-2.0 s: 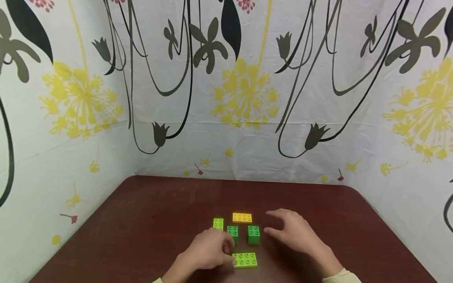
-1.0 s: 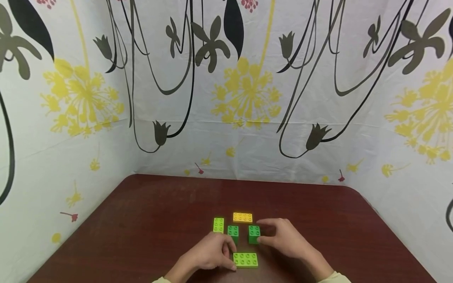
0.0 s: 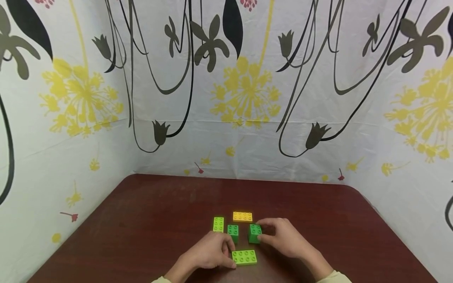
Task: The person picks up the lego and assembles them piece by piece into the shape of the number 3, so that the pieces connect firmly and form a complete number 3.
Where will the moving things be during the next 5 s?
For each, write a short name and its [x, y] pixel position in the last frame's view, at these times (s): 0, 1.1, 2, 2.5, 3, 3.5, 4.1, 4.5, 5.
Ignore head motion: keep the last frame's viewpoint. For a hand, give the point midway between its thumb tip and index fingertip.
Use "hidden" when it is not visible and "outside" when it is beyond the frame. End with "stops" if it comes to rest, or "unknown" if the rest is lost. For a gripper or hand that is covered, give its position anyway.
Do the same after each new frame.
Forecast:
dark green square lego brick: [255, 233] [255, 239] [253, 245] [252, 247] stops
right hand: [259, 232] [262, 238] [261, 243] [260, 245] [259, 246] [257, 245] stops

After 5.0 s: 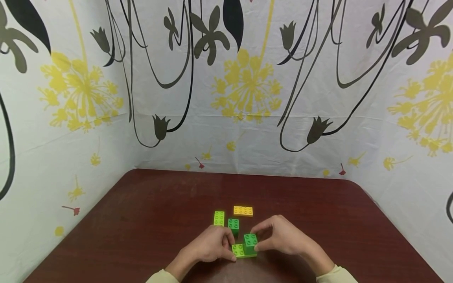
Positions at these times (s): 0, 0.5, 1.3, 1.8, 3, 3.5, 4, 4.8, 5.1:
left hand: [240, 254] [240, 254] [240, 253] [240, 254] [236, 246] [224, 227] stops

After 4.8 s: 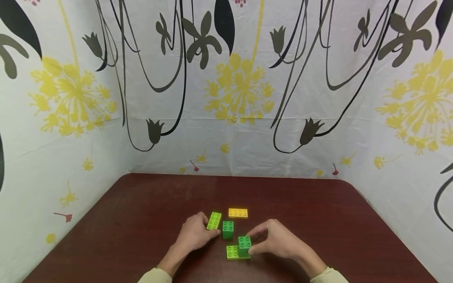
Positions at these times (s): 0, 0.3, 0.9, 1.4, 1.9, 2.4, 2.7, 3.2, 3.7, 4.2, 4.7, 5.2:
long lime green lego brick: [214, 222] [214, 222] [213, 217] [215, 215] [217, 213] [220, 212] [223, 213] [228, 218] [231, 224] [234, 230] [237, 236] [238, 239]
left hand: [217, 228] [216, 228] [215, 224] [216, 221] [217, 219] [221, 219] [224, 220] [227, 223] [229, 228] [231, 234] [233, 240] [234, 242]

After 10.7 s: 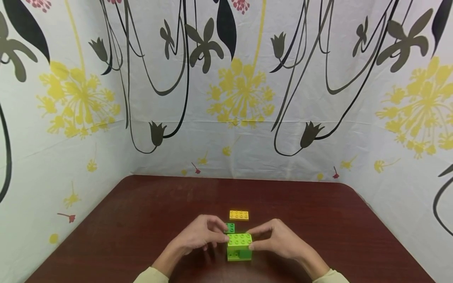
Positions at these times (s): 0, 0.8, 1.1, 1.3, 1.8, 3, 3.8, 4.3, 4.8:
left hand: [233, 235] [230, 228] [231, 229] [230, 229] [231, 230] [232, 229] [233, 225] [232, 224] [232, 221]

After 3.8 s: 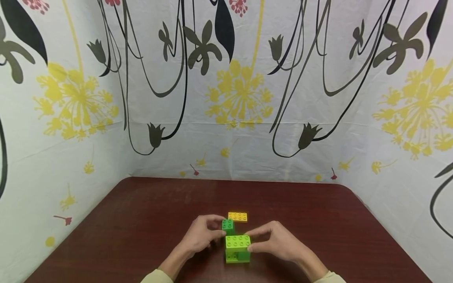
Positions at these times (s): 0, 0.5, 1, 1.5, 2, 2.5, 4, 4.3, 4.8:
dark green square lego brick: [228, 227] [228, 225] [228, 223] [229, 222] [230, 222] [231, 221] [236, 226] [237, 228] [239, 232]
left hand: [231, 227] [231, 225] [230, 223] [230, 222] [232, 222] [232, 221] [237, 226] [237, 228] [239, 232]

